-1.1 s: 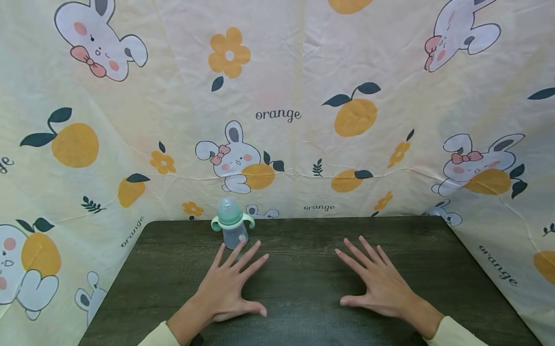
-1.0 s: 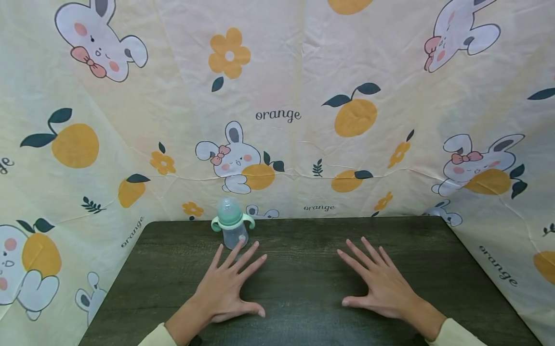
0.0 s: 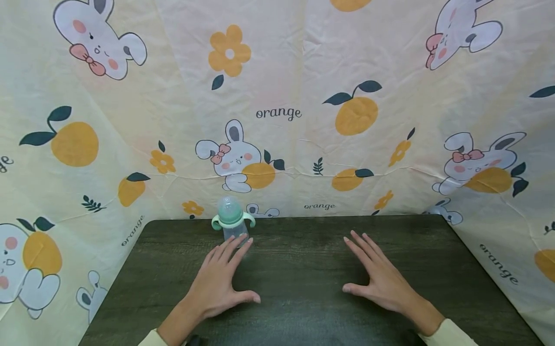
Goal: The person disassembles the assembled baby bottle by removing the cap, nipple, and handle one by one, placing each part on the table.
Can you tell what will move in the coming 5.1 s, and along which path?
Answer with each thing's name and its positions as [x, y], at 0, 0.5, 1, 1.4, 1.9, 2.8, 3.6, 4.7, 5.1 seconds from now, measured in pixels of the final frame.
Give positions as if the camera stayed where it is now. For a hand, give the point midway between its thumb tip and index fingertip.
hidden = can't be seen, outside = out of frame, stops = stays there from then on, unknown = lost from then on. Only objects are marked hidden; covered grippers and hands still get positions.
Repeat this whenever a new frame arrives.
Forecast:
left hand: [256, 267] [234, 245] [216, 232] [220, 225] [225, 222] [227, 220] [228, 219] [232, 222] [238, 225]
right hand: [342, 261] [334, 248] [321, 237] [301, 232] [277, 225] [254, 221] [250, 220] [252, 221] [258, 224]

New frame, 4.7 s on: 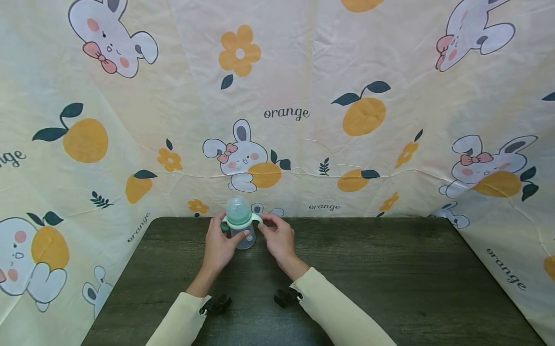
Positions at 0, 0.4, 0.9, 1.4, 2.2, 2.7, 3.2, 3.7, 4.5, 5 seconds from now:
baby bottle with green collar and handles: [242, 228] [248, 230] [261, 233] [279, 235] [299, 236] [308, 236] [313, 235] stops
clear dome-shaped bottle cap: [238, 208] [245, 211] [259, 214] [278, 215] [299, 217] [308, 216] [314, 216] stops
left hand: [237, 221] [243, 224] [257, 227] [275, 229] [293, 229] [302, 228] [307, 227] [307, 226] [310, 220] [313, 219]
right hand: [257, 221] [264, 224] [278, 226] [296, 227] [317, 228] [326, 229] [332, 228] [334, 229] [326, 213] [312, 213]

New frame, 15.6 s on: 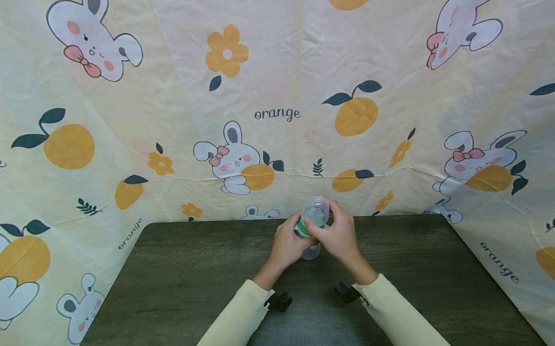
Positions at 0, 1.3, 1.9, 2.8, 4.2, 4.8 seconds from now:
clear dome-shaped bottle cap: [316, 210] [321, 210] [327, 210] [336, 209] [347, 214] [353, 217]
right hand: [312, 210] [316, 209] [322, 209] [330, 209] [343, 215] [350, 217]

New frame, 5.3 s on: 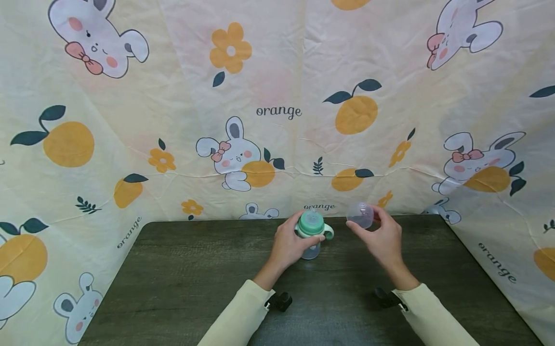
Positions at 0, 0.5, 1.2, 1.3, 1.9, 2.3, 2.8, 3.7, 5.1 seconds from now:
clear dome-shaped bottle cap: [361, 215] [368, 217] [374, 221] [374, 222] [376, 224] [377, 226] [380, 229] [382, 233] [382, 236]
right hand: [358, 215] [367, 215] [373, 220] [374, 221] [375, 224] [377, 226] [380, 230] [383, 234] [383, 237]

